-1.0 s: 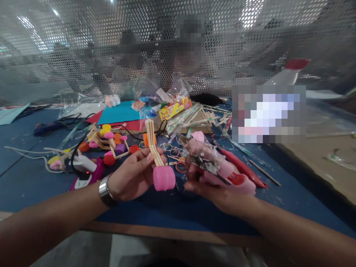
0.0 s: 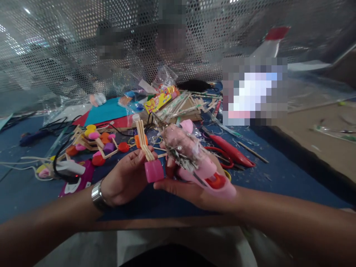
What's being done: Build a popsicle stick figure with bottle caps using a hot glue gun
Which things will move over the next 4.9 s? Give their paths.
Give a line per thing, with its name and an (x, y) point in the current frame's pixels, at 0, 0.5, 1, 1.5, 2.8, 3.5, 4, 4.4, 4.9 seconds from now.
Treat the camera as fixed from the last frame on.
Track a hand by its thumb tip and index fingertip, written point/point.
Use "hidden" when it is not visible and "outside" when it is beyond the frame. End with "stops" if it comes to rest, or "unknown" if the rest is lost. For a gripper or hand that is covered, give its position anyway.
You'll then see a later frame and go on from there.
pink hot glue gun: (195, 160) (191, 160) (194, 160) (193, 157) (194, 150) (194, 150) (193, 148) (194, 149) (192, 153)
left hand: (149, 153)/(155, 156) (148, 152)/(153, 155) (154, 158)/(164, 160) (156, 160)/(162, 162) (158, 156)/(163, 157) (156, 157)/(158, 159) (158, 157)/(157, 159) (152, 154)/(156, 155) (147, 156)/(150, 155)
right hand: (150, 184)/(155, 165) (149, 187)/(154, 167) (151, 191)/(157, 175) (151, 188)/(164, 178) (157, 181)/(173, 166) (156, 180)/(173, 167) (158, 182)/(174, 164) (162, 177)/(176, 165) (162, 183)/(177, 166)

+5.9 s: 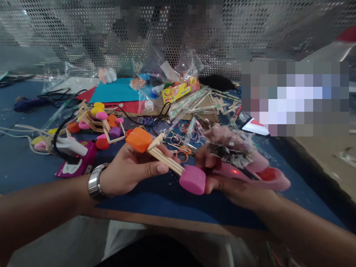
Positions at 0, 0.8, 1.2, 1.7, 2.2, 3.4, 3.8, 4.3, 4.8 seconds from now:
pink hot glue gun: (242, 157) (240, 159) (239, 162) (238, 166) (239, 167) hidden (237, 163) stops
right hand: (196, 188)/(211, 169) (190, 198)/(206, 176) (189, 198)/(203, 177) (189, 200)/(204, 180) (188, 201)/(204, 180) unknown

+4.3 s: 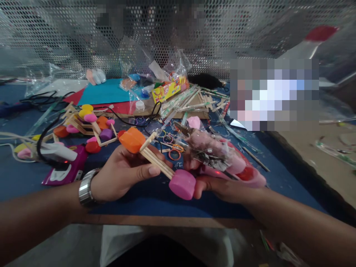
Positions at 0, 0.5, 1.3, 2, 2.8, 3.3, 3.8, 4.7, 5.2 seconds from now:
right hand: (181, 194)/(194, 175) (181, 196)/(193, 174) (180, 194)/(190, 173) (181, 198)/(192, 178) (179, 196)/(189, 171) (178, 202)/(186, 171) (176, 196)/(186, 174) (181, 198)/(183, 168) (180, 190)/(187, 168)

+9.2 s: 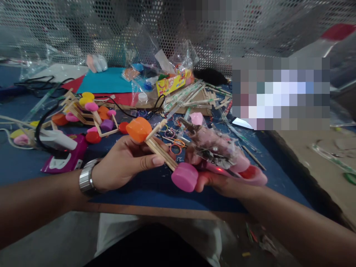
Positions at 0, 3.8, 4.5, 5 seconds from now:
popsicle stick figure with pink and orange caps: (160, 151) (160, 160) (160, 161) (159, 157)
left hand: (169, 160)/(170, 148) (167, 168)/(168, 161) (164, 169)/(168, 161) (171, 164)/(159, 162)

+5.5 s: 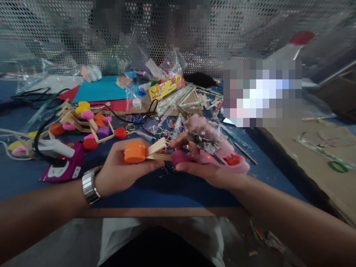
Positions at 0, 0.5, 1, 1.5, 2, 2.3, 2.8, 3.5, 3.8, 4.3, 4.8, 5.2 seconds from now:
popsicle stick figure with pink and orange caps: (155, 154) (155, 149) (152, 145) (120, 161) (137, 163) (136, 162) (135, 162) (135, 162) (135, 162) (133, 157) (118, 145) (114, 143)
pink hot glue gun: (214, 145) (208, 142) (219, 128) (257, 108) (235, 90) (207, 102) (193, 117) (202, 116) (221, 109) (231, 109) (219, 116) (197, 114)
left hand: (167, 162)/(158, 159) (166, 156)/(155, 142) (158, 134)/(152, 140) (122, 161)/(116, 162) (136, 168)/(134, 162) (135, 161)/(135, 157) (127, 167)/(127, 143) (110, 171)/(104, 148) (120, 166)/(115, 145) (118, 156)/(124, 146) (104, 147)/(107, 129) (112, 150)/(95, 117)
right hand: (170, 166)/(175, 151) (169, 158)/(182, 152) (197, 134)/(191, 139) (246, 113)/(210, 119) (188, 108)/(201, 113) (180, 117)/(186, 121) (185, 128)/(184, 121) (195, 136)/(198, 130) (211, 124)/(214, 120) (222, 125)/(220, 124) (221, 119)/(212, 122) (196, 117)/(197, 114)

